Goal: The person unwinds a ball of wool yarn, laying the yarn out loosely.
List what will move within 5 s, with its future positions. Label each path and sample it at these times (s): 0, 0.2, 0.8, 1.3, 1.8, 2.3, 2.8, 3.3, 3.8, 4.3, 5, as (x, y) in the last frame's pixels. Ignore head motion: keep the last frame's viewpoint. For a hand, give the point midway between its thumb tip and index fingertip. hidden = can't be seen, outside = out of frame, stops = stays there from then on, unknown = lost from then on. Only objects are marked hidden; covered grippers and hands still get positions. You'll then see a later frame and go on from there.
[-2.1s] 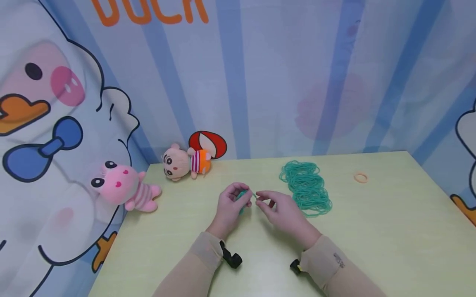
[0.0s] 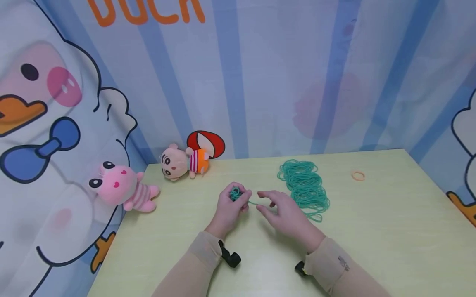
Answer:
right hand: (256, 195) (251, 199) (252, 203) (285, 191) (315, 191) (317, 190) (261, 197) (259, 194) (299, 187) (320, 193) (259, 196)

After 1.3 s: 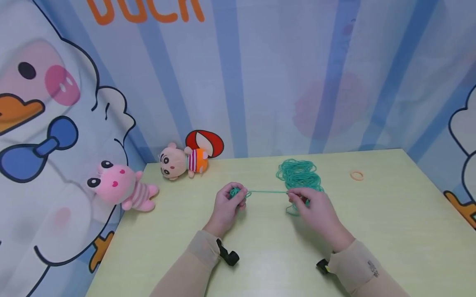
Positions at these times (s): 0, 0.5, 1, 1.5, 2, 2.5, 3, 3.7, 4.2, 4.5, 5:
small green yarn ball: (235, 193) (231, 191) (233, 191) (238, 192) (238, 193) (235, 193) (232, 190) (237, 192) (237, 191) (238, 192) (250, 190)
right hand: (284, 191) (313, 191) (315, 190) (260, 196) (257, 193) (298, 186) (319, 192) (258, 195) (258, 193) (281, 189) (310, 187)

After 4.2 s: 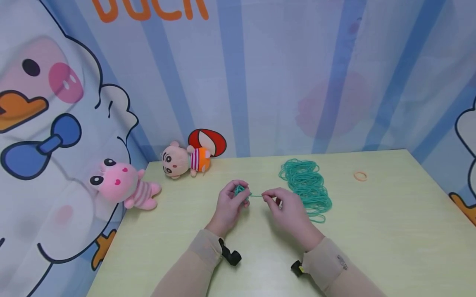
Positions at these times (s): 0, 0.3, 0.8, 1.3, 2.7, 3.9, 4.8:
small green yarn ball: (239, 191) (241, 192) (253, 189) (250, 186) (242, 193) (247, 189) (245, 193)
right hand: (261, 193) (284, 189) (313, 187) (321, 195) (279, 192) (307, 194) (272, 195)

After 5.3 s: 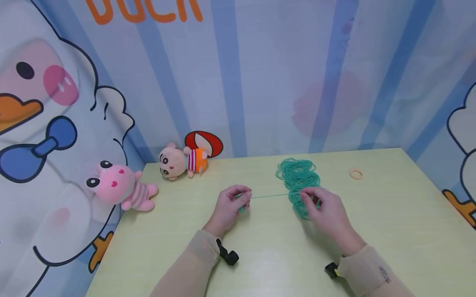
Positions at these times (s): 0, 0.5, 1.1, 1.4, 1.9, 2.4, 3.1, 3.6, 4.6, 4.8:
small green yarn ball: (241, 200) (247, 202) (246, 197) (247, 199) (247, 198) (253, 200) (252, 201) (254, 197) stops
right hand: (295, 192) (307, 188) (300, 194) (267, 197) (261, 201) (266, 199) (268, 198) (272, 193) (294, 181) (303, 179)

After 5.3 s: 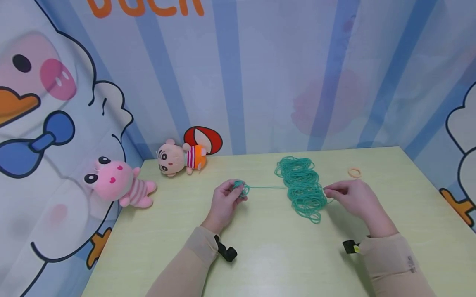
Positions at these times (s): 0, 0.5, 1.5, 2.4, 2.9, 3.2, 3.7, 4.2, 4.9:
left hand: (243, 183) (248, 187) (243, 183) (244, 184) (244, 185) (242, 184) (240, 184) (233, 178) (237, 180)
right hand: (317, 187) (285, 189) (297, 187) (284, 189) (259, 197) (278, 193) (294, 190) (318, 188) (275, 191)

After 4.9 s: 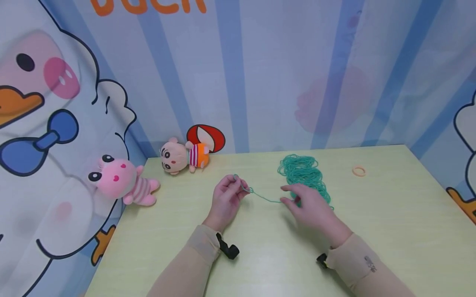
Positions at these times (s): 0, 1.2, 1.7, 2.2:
right hand: (278, 190) (307, 189) (314, 191) (267, 199)

